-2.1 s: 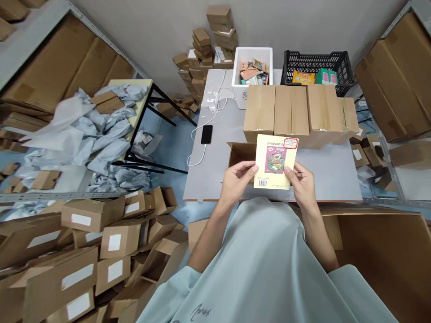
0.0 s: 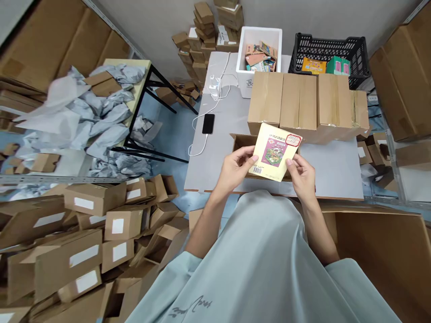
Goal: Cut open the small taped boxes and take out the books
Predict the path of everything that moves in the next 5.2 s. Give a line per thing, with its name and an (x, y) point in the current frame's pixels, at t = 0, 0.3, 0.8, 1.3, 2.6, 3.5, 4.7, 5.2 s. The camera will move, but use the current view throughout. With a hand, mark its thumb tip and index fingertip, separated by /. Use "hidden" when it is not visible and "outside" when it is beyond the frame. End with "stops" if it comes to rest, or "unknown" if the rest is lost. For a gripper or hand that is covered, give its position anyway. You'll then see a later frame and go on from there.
pink and yellow book: (275, 153) (279, 154) (275, 159) (276, 160) (273, 156) (265, 166) (254, 51) (254, 51)
open cardboard box: (248, 146) (248, 146) (248, 146) (248, 146) (248, 146) (248, 146) (269, 168) (226, 202)
left hand: (260, 155)/(261, 150) (260, 158)/(260, 154) (257, 158)/(260, 156) (253, 159)/(259, 157) (252, 158)/(253, 155) (239, 165)/(241, 149) (228, 165)/(232, 167) (159, 252)/(180, 235)
right hand: (286, 158)/(281, 153) (286, 158)/(282, 154) (286, 162)/(282, 155) (285, 165)/(282, 158) (276, 159)/(273, 157) (260, 162)/(265, 152) unknown

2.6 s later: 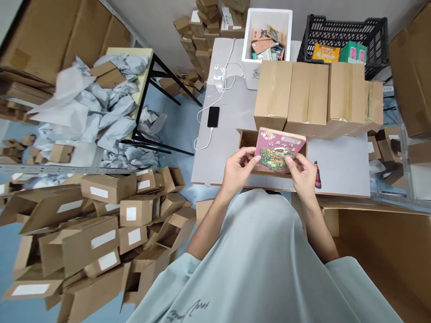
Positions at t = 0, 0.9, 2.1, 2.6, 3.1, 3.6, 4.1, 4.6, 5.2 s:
pink and yellow book: (278, 151) (270, 161) (263, 36) stops
open cardboard box: (253, 145) (253, 145) (274, 160) (222, 201) (145, 257) (97, 281) stops
left hand: (261, 155)/(261, 152) (247, 161)/(249, 145) (235, 160)/(238, 162) (170, 241)/(189, 226) outside/(118, 312) (96, 316)/(108, 309) (192, 222)/(196, 218) (292, 171)/(287, 171) (364, 136)/(362, 131)
right hand: (286, 157)/(282, 154) (269, 159)/(273, 148) unknown

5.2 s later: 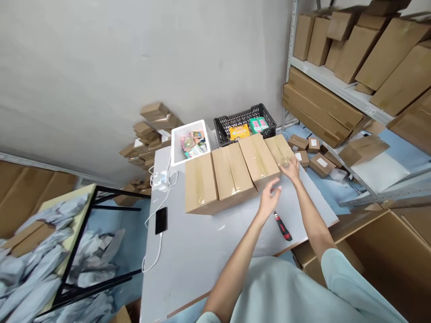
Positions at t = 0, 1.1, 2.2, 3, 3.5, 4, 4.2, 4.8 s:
small taped cardboard box: (281, 152) (295, 216) (216, 250) (220, 244) (223, 245) (216, 244) (215, 252) (226, 249)
left hand: (281, 188)/(281, 181) (274, 215)/(276, 209) (198, 281)/(201, 270) (205, 271)/(200, 257) (197, 264)/(206, 257) (188, 274)/(204, 267) (186, 273)/(194, 262) (200, 268)/(205, 263)
right hand: (278, 164)/(286, 159) (320, 238)/(323, 233) (234, 255)/(241, 229) (243, 250)/(252, 228) (247, 234)/(252, 226) (246, 251)/(247, 244) (240, 245)/(245, 236) (251, 243)/(255, 238)

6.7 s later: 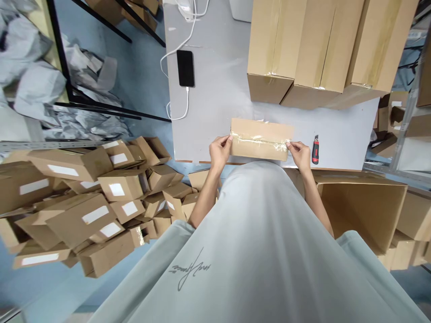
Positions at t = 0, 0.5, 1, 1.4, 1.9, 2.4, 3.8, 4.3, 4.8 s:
small taped cardboard box: (261, 140) (272, 144) (278, 143) (267, 130) (247, 140) (264, 137) (266, 132) (242, 129) (258, 134)
left hand: (233, 135)/(233, 136) (240, 132)/(241, 137) (261, 139)/(257, 136) (247, 124)/(247, 124) (223, 122)/(224, 113) (237, 121)/(239, 116) (255, 138)/(251, 126) (220, 132)/(209, 114) (237, 130)/(234, 119)
right hand: (286, 143)/(285, 145) (304, 141)/(302, 143) (301, 143)/(291, 143) (288, 130)/(282, 127) (285, 132)/(277, 138) (288, 145)/(288, 141) (284, 144)/(283, 139) (272, 132)/(269, 134) (283, 149)/(286, 145)

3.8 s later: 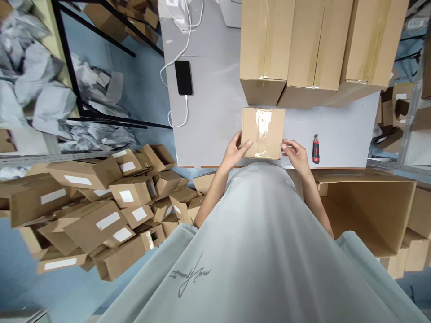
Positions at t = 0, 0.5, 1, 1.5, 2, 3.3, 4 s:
small taped cardboard box: (263, 134) (240, 132) (256, 136) (248, 148) (248, 148) (260, 142) (259, 141)
red and black utility knife: (316, 149) (316, 149) (316, 149) (316, 149) (316, 149) (305, 136) (241, 146)
large taped cardboard box: (266, 47) (266, 47) (266, 47) (266, 47) (282, 53) (302, 44) (302, 44)
large taped cardboard box: (319, 49) (319, 49) (319, 49) (319, 49) (340, 54) (357, 40) (357, 40)
large taped cardboard box: (374, 47) (374, 47) (374, 47) (374, 47) (398, 51) (414, 29) (414, 29)
left hand: (251, 141)/(248, 129) (218, 137)/(206, 120) (235, 134)/(231, 123) (240, 75)/(233, 74) (276, 77)/(265, 75) (239, 155)/(234, 127) (237, 157)/(238, 131)
right hand: (281, 145)/(280, 141) (269, 133)/(267, 135) (281, 150)/(285, 145) (344, 104)/(354, 106) (373, 89)/(371, 96) (301, 130)/(302, 132) (238, 148)/(246, 145)

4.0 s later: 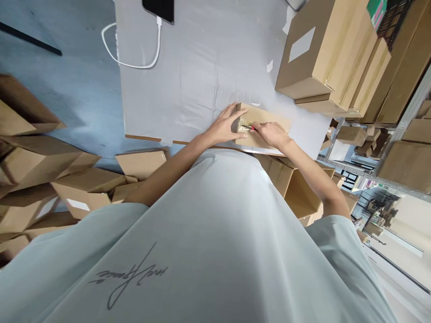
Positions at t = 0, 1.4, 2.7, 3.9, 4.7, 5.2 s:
small taped cardboard box: (259, 127) (256, 127) (242, 128) (267, 138) stops
red and black utility knife: (254, 128) (303, 141) (277, 143) (268, 149) (257, 150) (259, 148)
left hand: (248, 139)/(247, 110) (251, 138)/(243, 109) (238, 122)/(221, 104) (255, 127)/(258, 122) stops
right hand: (251, 130)/(254, 129) (291, 137)/(289, 138) (271, 132)/(270, 137) (265, 152)/(264, 140) (256, 153)/(258, 141) (258, 153)/(258, 140)

